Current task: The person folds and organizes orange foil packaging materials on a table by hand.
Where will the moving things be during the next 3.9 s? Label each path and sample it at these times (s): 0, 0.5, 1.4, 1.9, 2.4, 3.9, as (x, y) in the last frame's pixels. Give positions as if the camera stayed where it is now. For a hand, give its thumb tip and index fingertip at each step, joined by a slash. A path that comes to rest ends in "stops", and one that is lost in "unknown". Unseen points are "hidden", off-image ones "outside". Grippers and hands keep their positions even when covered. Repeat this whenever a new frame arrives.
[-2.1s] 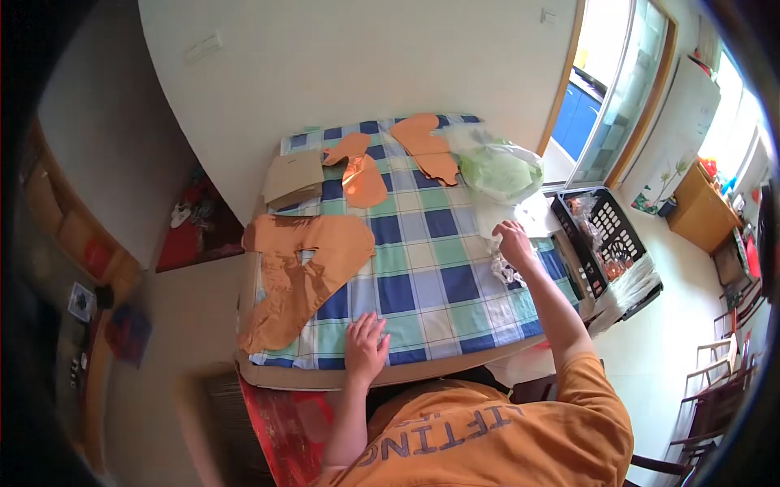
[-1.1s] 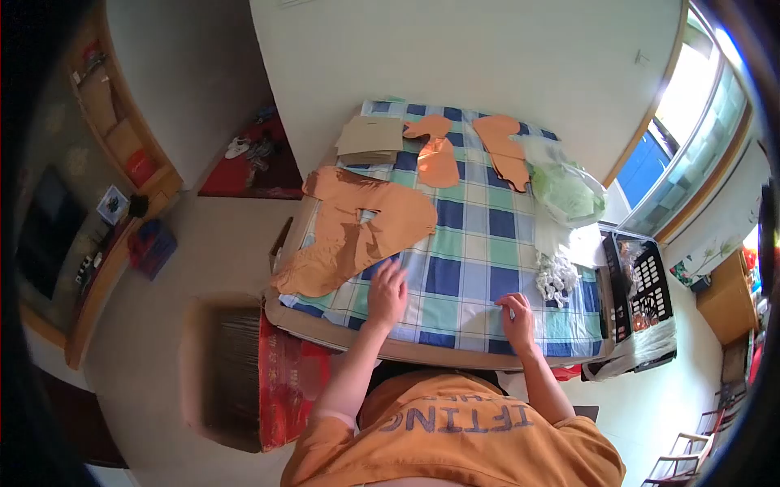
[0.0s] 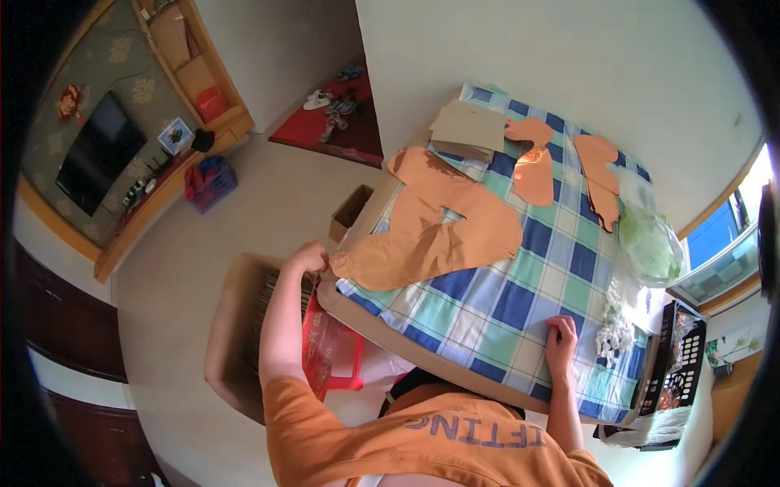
left hand: (321, 268)/(324, 263) (337, 248)/(331, 249) (340, 249)/(332, 251) (353, 185)/(351, 191) (309, 205)/(304, 205) (481, 266)/(481, 260)
right hand: (555, 327)/(551, 323) (553, 327)/(550, 323) (554, 328)/(550, 323) (556, 325)/(551, 322) (554, 326)/(551, 322) (509, 259)/(508, 244)

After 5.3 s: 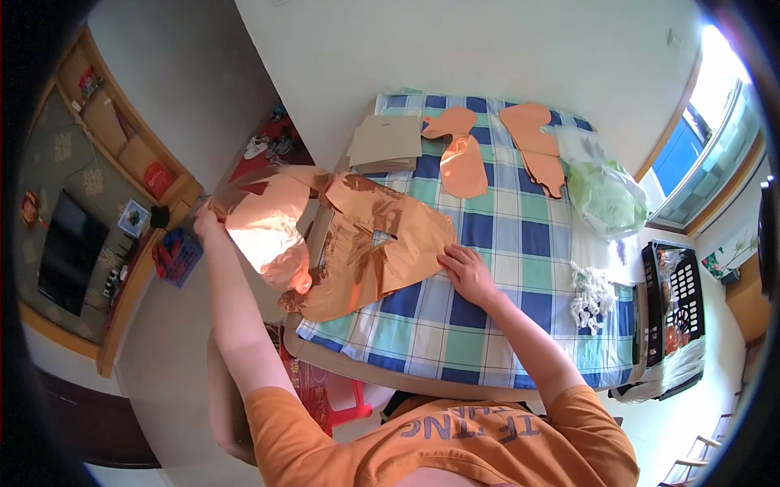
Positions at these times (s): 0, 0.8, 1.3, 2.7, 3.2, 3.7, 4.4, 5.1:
large orange foil letter balloon: (266, 225) (341, 125) (484, 289) (517, 276) (521, 270) (451, 255) stops
wide orange foil balloon: (535, 145) (535, 145) (535, 145) (535, 145) (535, 145) (535, 145) (532, 141) (539, 113)
left hand: (205, 203)/(211, 202) (382, 173)/(392, 149) (481, 354)/(500, 349) (482, 342)/(502, 336) (479, 348)/(499, 339) (484, 278)/(492, 258) (530, 216)/(535, 194) (500, 287)/(508, 264)
right hand: (447, 268)/(443, 257) (482, 292)/(476, 274) (552, 291)/(559, 274) (551, 261)/(559, 249) (561, 262)/(565, 249) (545, 204)/(548, 199) (541, 170)/(545, 172) (577, 122)/(573, 101)

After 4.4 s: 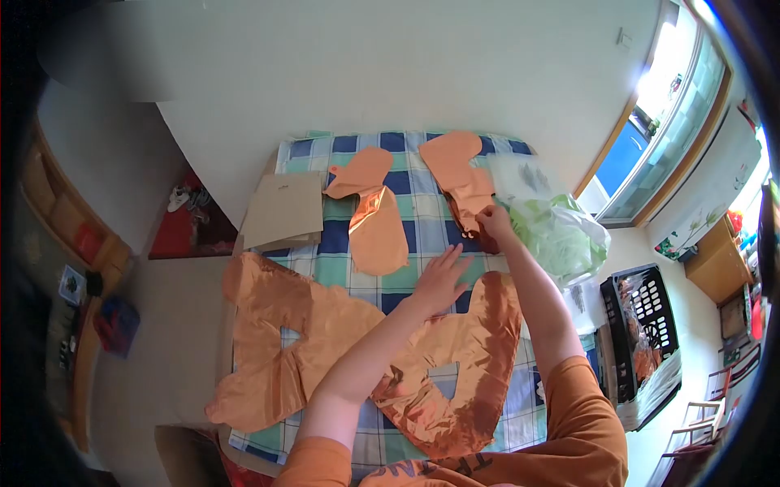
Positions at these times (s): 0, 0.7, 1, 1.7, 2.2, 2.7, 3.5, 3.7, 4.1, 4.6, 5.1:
wide orange foil balloon: (461, 180) (469, 154) (477, 204) (454, 355) (450, 356) (441, 363) stops
left hand: (465, 284)/(469, 257) (435, 386)/(442, 362) (416, 408)/(417, 389) (406, 403)/(407, 386) (404, 404)/(416, 392) (417, 413)/(424, 395) (418, 411)/(419, 393) (419, 412)/(418, 395) (414, 409)/(415, 392) (374, 275)/(376, 271) (365, 256)/(353, 234)
right hand: (475, 216)/(479, 218) (520, 163)/(516, 136) (509, 237)/(496, 222) (455, 404)/(458, 375) (461, 390)/(462, 367) (468, 387)/(466, 372) (466, 390)/(465, 377) (466, 390)/(466, 377) (466, 388)/(465, 373) (399, 276)/(383, 258) (395, 240)/(396, 236)

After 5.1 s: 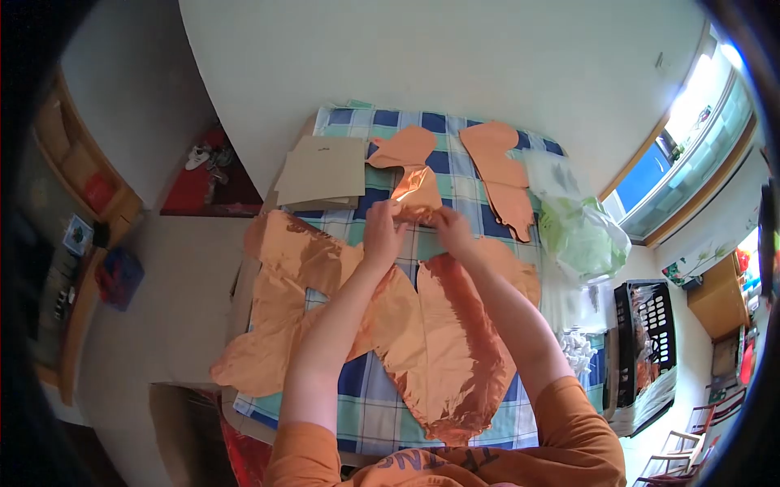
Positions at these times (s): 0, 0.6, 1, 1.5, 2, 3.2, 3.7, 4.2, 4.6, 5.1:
small orange foil balloon: (413, 186) (543, 269) (503, 443) (523, 458) stops
clear plastic bag: hidden hidden (656, 338) (656, 338) (644, 306) (647, 306) hidden (443, 439) (478, 456) (494, 460)
stack of round orange foil balloons: hidden hidden hidden hidden hidden hidden (722, 355) (449, 412) (472, 440) (482, 445)
left hand: (403, 227)/(395, 202) (446, 224)/(451, 216) (446, 330)/(453, 325) (421, 360)/(440, 340) (385, 388)/(401, 374) (390, 387)/(405, 379) (471, 370)/(491, 353) (411, 404)/(444, 383) (387, 420)/(420, 398) (432, 435)/(433, 397)
right hand: (434, 215)/(434, 212) (576, 318)/(572, 310) (498, 442)/(496, 437) (575, 384)/(579, 370) (645, 302)/(653, 304) (656, 294)/(657, 293) (696, 397)/(700, 389) (557, 420)/(548, 408) (532, 422)/(526, 405) (525, 434)/(521, 420)

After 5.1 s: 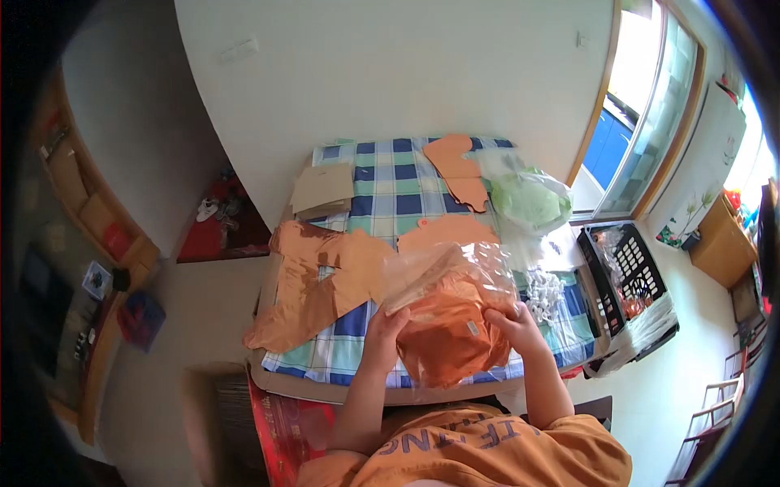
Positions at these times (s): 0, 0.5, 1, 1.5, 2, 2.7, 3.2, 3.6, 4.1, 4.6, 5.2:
clear plastic bag: (448, 310) (464, 318) (471, 324) (469, 328) (469, 325) (461, 346) (481, 284) (470, 319) (481, 366) (489, 339) (444, 334)
stack of round orange foil balloons: (451, 326) (465, 329) (472, 332) (475, 331) (477, 320) (454, 340) (486, 294) (471, 330) (490, 373) (485, 359) (444, 358)
left hand: (404, 306)/(403, 287) (414, 276)/(407, 269) (425, 289)/(412, 279) (415, 288)/(404, 288) (425, 286)/(411, 286) (438, 292)/(422, 287) (454, 253)/(446, 253) (385, 258)/(390, 267) (417, 372)/(414, 345) (398, 333)/(402, 339) (391, 322)/(383, 314)
right hand: (485, 315)/(480, 308) (500, 322)/(498, 319) (509, 326)/(506, 320) (513, 328)/(508, 316) (515, 309)/(510, 300) (495, 254)/(496, 249) (514, 241)/(511, 237) (524, 241)/(521, 250) (521, 324)/(516, 329) (557, 282)/(546, 282) (504, 311)/(507, 301)

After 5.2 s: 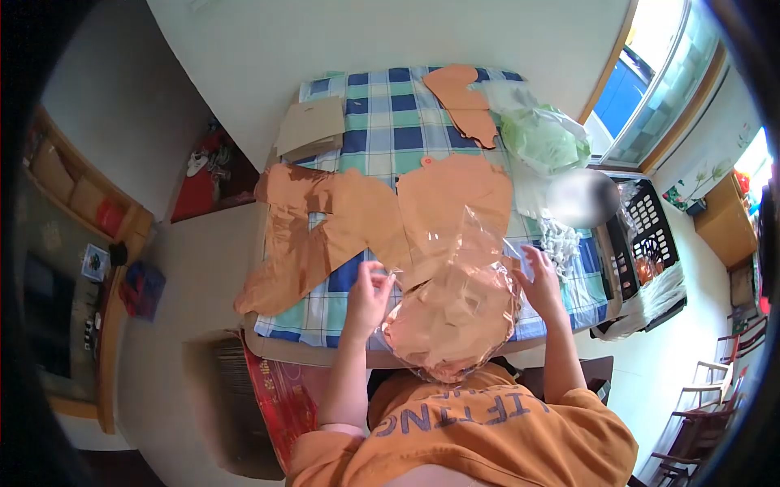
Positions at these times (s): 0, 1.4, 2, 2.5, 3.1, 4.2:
clear plastic bag: (453, 298) (460, 313) (463, 314) (464, 324) (464, 333) (417, 253)
stack of round orange foil balloons: (451, 319) (464, 331) (468, 330) (469, 334) (484, 348) (526, 264)
left hand: (391, 278)/(381, 268) (425, 321)/(421, 305) (419, 347)/(412, 335) (423, 346)/(428, 323) (430, 357)/(425, 356) (352, 277)/(378, 261)
right hand: (518, 266)/(522, 254) (459, 312)/(433, 295) (453, 317)/(428, 299) (468, 316)/(449, 300) (488, 328)/(466, 316) (542, 265)/(542, 253)

